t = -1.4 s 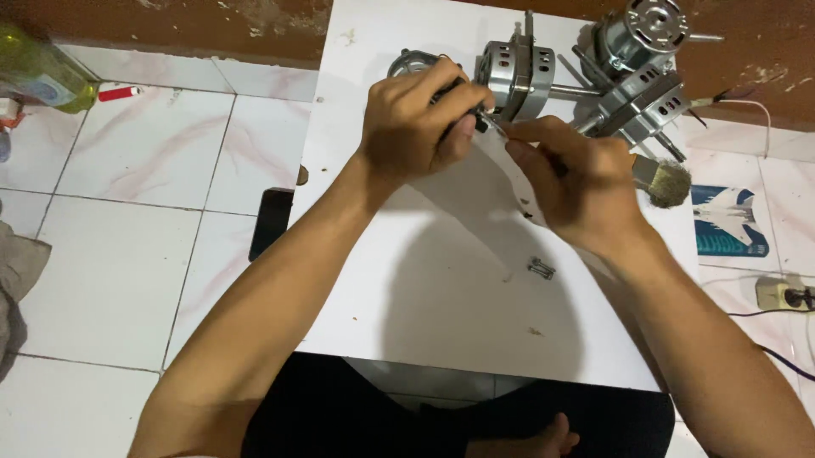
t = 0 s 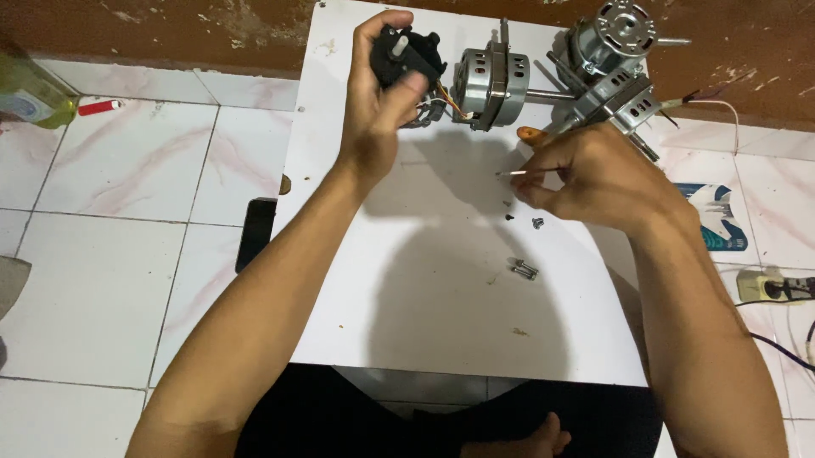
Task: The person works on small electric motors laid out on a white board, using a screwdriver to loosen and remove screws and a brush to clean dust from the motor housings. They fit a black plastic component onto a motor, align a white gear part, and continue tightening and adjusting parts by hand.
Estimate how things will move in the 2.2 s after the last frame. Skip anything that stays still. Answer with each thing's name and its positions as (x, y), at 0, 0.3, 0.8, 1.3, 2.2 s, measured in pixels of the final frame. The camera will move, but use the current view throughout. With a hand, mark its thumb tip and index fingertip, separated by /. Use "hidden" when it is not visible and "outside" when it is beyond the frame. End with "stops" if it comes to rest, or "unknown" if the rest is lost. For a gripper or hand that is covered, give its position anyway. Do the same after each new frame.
black plastic gearbox with white shaft: (406, 57) (416, 61) (420, 79) (464, 110) (493, 105)
small screwdriver: (535, 172) (526, 187) (523, 175) (541, 147) (560, 143)
left hand: (420, 83)/(404, 16) (437, 89)/(420, 19) (444, 109)/(431, 41) (492, 146)/(483, 78) (489, 152)/(485, 65)
right hand: (529, 196)/(520, 183) (526, 210)/(521, 198) (519, 200)/(515, 191) (515, 147)/(519, 133) (528, 116)/(538, 114)

